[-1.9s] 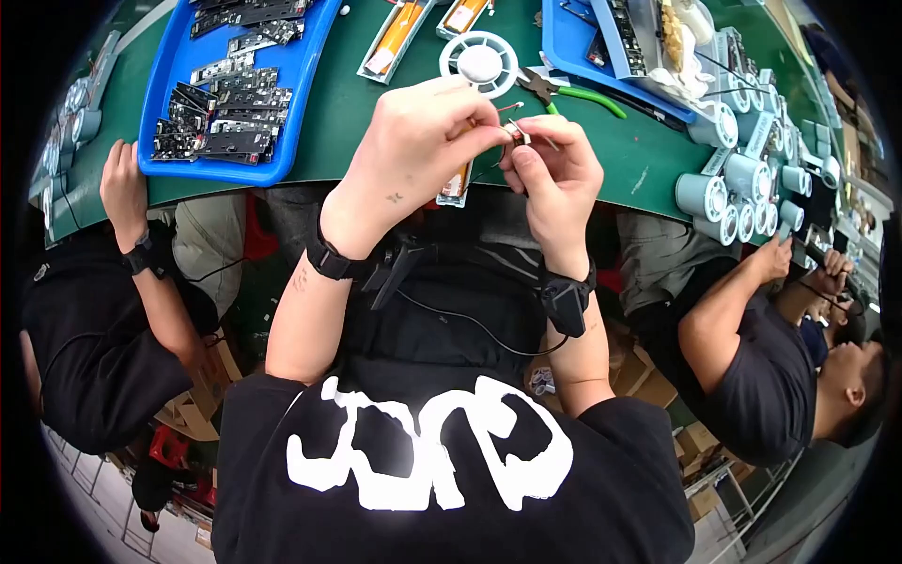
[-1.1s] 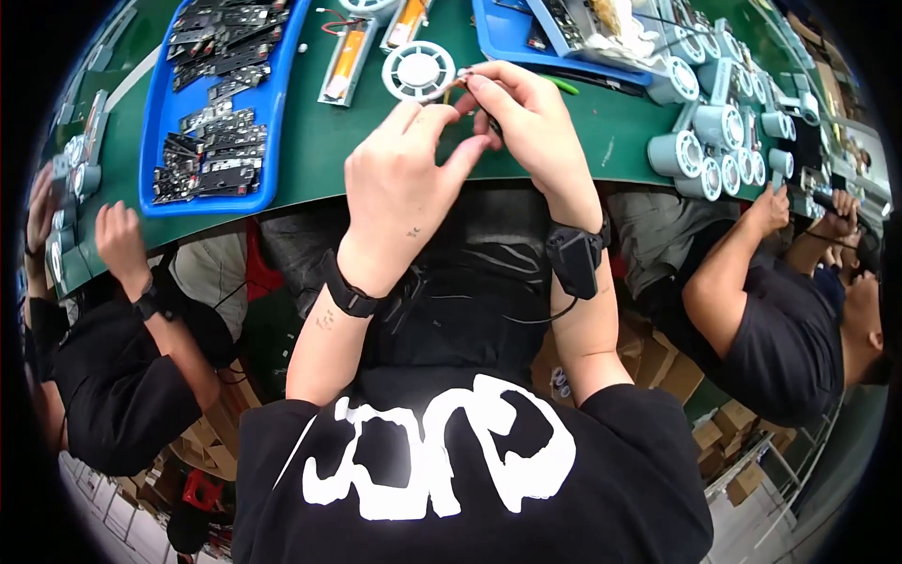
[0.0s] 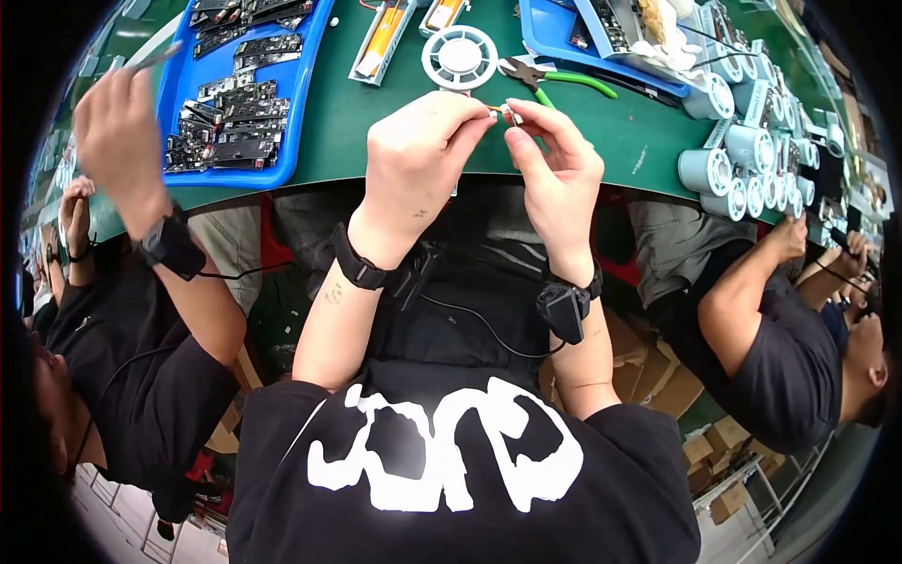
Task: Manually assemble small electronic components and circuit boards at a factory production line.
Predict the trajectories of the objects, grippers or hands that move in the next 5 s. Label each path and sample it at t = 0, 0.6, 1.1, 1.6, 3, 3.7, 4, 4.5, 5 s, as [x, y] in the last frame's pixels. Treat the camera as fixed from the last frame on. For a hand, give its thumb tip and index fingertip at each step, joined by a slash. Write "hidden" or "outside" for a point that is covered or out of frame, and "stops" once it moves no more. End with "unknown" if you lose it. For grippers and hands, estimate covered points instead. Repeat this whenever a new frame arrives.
light blue handheld fan body with orange battery: [458, 79] [458, 79] [458, 79] [458, 79] [458, 79] [468, 79] [463, 96] stops
narrow black circuit board: [513, 120] [506, 121] [504, 122] [498, 118] [499, 109] [498, 123] [494, 116] [493, 112] [487, 108]
left hand: [487, 118]/[483, 108] [490, 123]/[487, 113] [491, 123]/[482, 107] [479, 126]/[473, 92] [462, 116]/[459, 104] [452, 123]/[459, 102] [437, 134]/[429, 112] [453, 108]/[447, 87] [451, 109]/[460, 93]
right hand: [505, 133]/[507, 100] [504, 135]/[504, 104] [505, 138]/[499, 106] [495, 133]/[491, 98] [486, 119]/[498, 104] [484, 122]/[494, 94] stops

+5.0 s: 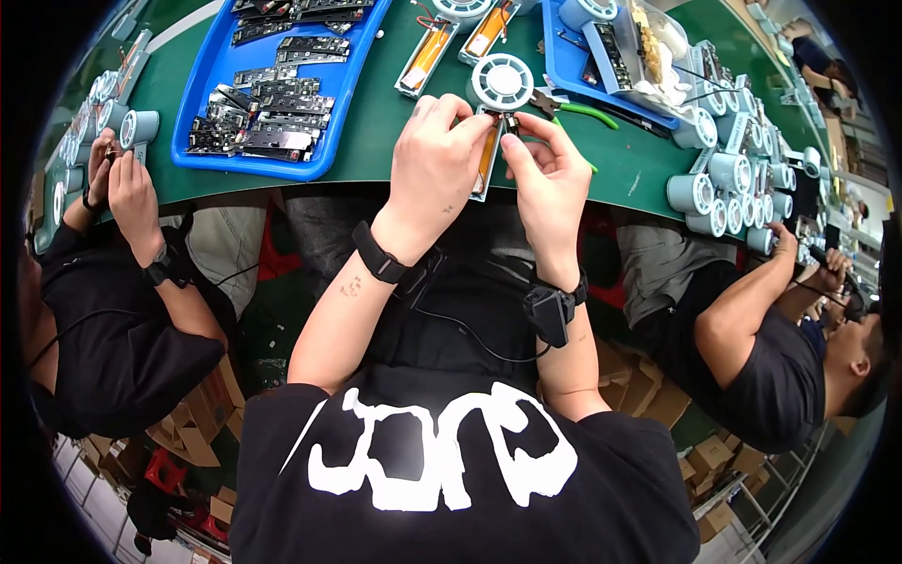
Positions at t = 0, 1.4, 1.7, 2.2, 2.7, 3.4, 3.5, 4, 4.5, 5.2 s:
light blue handheld fan body with orange battery: [496, 116] [482, 107] outside outside outside outside outside outside hidden hidden
light blue handheld fan body with orange battery: [440, 37] [440, 37] [440, 37] [440, 37] [440, 37] [450, 44] [457, 57] [452, 72] stops
narrow black circuit board: hidden hidden hidden hidden hidden hidden hidden hidden [344, 114] [399, 114]
left hand: [480, 128]/[490, 114] [439, 137]/[443, 130] [448, 137]/[449, 132] [437, 111]/[438, 107] [436, 112]/[438, 108] [420, 145]/[425, 139] [368, 153]/[373, 142] [297, 115]/[299, 93] [337, 112]/[334, 106] [411, 118]/[403, 85]
right hand: [502, 142]/[510, 118] [489, 165]/[508, 123] [508, 19]/outside outside outside [478, 17]/[445, 0] [478, 30]/[435, 15] [520, 75]/[496, 41] [472, 102]/[473, 83] [441, 90]/[440, 78]

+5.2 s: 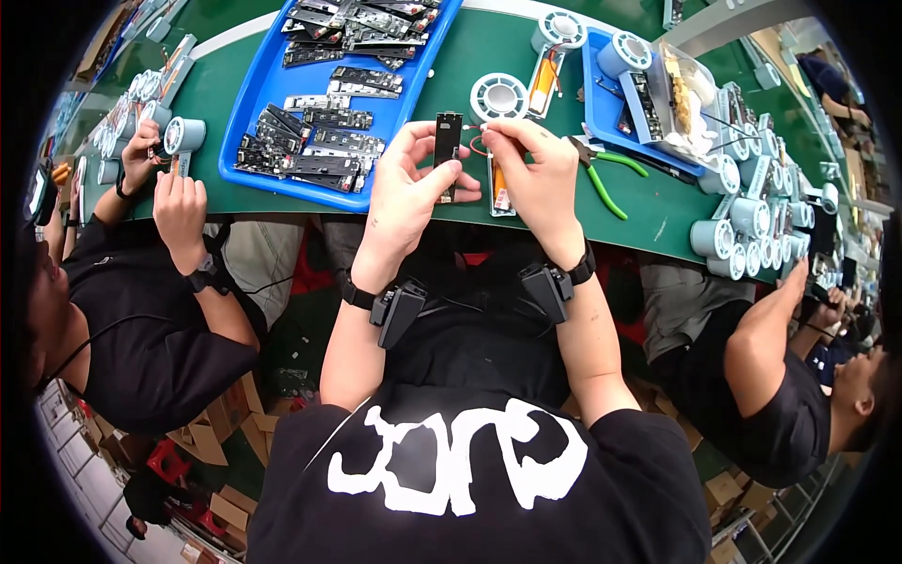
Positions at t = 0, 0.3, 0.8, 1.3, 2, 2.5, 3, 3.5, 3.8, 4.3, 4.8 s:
narrow black circuit board: [447, 155] [429, 145] [434, 145] [464, 167] [459, 156] [456, 155] [452, 154] [457, 158] [458, 161] [465, 167] [543, 205]
left hand: [459, 160]/[450, 126] [438, 149]/[445, 120] [447, 156]/[449, 138] [457, 159]/[457, 135] [458, 159]/[463, 128] [451, 160]/[463, 132] [443, 159]/[461, 135] [448, 161]/[467, 137] [450, 162]/[470, 140] [470, 173]/[465, 133] [498, 198]/[521, 163]
right hand: [487, 136]/[487, 125] [486, 136]/[486, 126] [489, 137]/[487, 130] [486, 141]/[483, 132] [477, 147]/[479, 138] [477, 148]/[478, 141] [473, 152]/[472, 143] [476, 153]/[480, 147] [477, 152]/[483, 143] [521, 161]/[526, 138] [527, 196]/[539, 148]

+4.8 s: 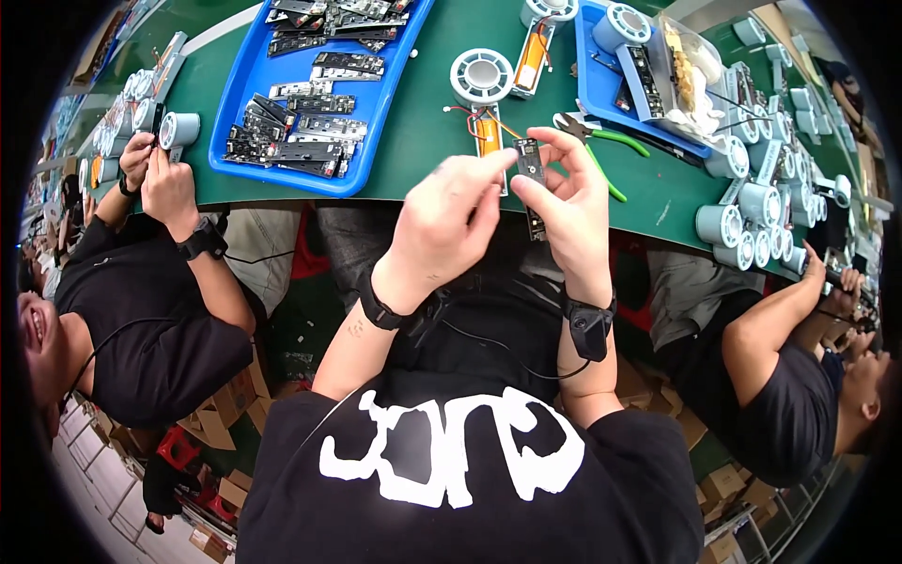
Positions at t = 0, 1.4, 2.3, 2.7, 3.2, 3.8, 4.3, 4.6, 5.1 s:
narrow black circuit board: [533, 186] [546, 169] [540, 150] [539, 142] [537, 139] [535, 137] [541, 148] [532, 131] [526, 137]
left hand: [483, 179]/[504, 141] [522, 136]/[525, 120] [518, 138]/[521, 129] [515, 132]/[513, 125] [512, 133]/[508, 122] [508, 133]/[506, 123] [460, 124]/[452, 99] [472, 130]/[466, 106] [501, 137]/[505, 109]
right hand: [514, 177]/[529, 125] [548, 156]/[536, 122] [533, 164]/[536, 122] [535, 158]/[532, 118] [540, 155]/[526, 112] [539, 153]/[518, 116] [538, 140]/[523, 105] [533, 147]/[518, 108] [530, 146]/[516, 112]

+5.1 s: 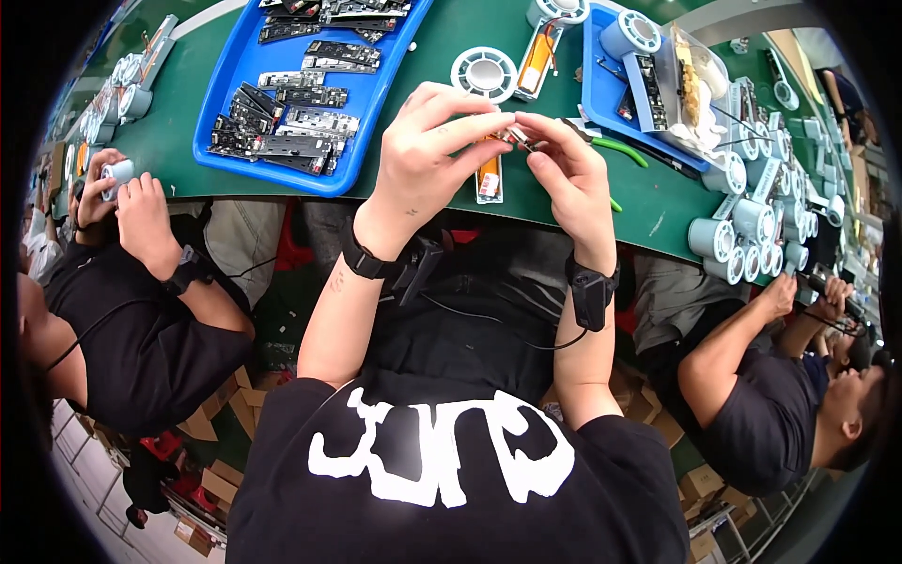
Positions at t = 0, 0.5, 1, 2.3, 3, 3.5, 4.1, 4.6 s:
narrow black circuit board: [524, 141] [519, 145] [529, 135] [523, 149] [527, 146] [524, 144] [530, 111] [522, 114]
left hand: [500, 141]/[507, 112] [498, 150]/[504, 126] [492, 137]/[495, 110] [498, 135]/[496, 129] [503, 139]/[493, 137] [499, 135]/[501, 123] [515, 143]/[485, 103] [492, 123]/[482, 102]
right hand: [528, 150]/[516, 114] [524, 157]/[509, 127] [533, 152]/[518, 115] [516, 168]/[520, 124] [528, 164]/[522, 122] [535, 159]/[515, 118] [530, 121]/[518, 91] [522, 128]/[514, 102]

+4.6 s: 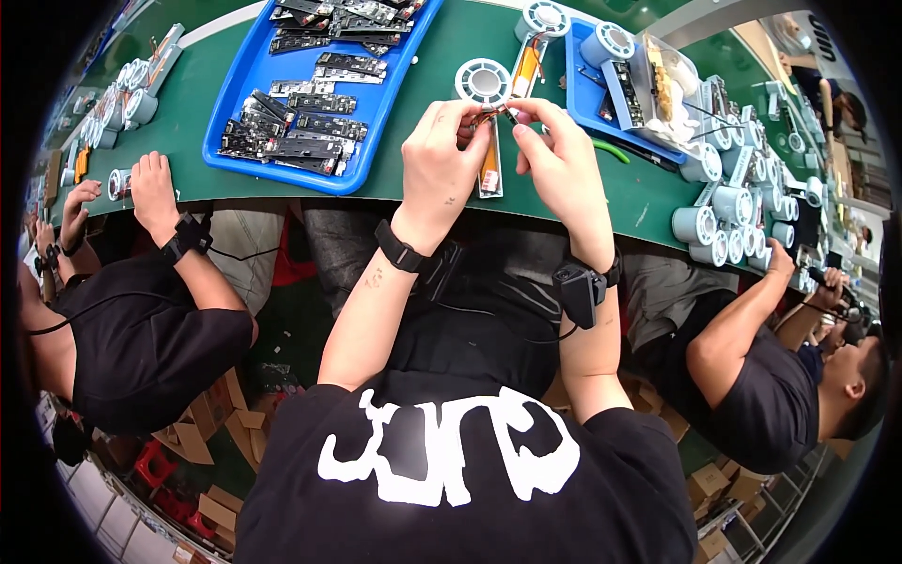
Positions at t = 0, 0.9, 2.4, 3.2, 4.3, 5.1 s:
light blue handheld fan body with orange battery: [485, 113] [489, 114] [480, 119] [472, 118] [469, 102] outside
narrow black circuit board: [514, 118] [517, 146] [516, 145] [507, 131] hidden hidden
left hand: [488, 128]/[479, 109] [477, 134]/[476, 130] [450, 137]/[480, 118] [460, 137]/[490, 111] [460, 151]/[474, 127] [430, 132]/[440, 120]
right hand: [514, 131]/[507, 108] [509, 145]/[507, 112] [500, 150]/[503, 119] [501, 141]/[508, 116] [483, 149]/[501, 111] outside

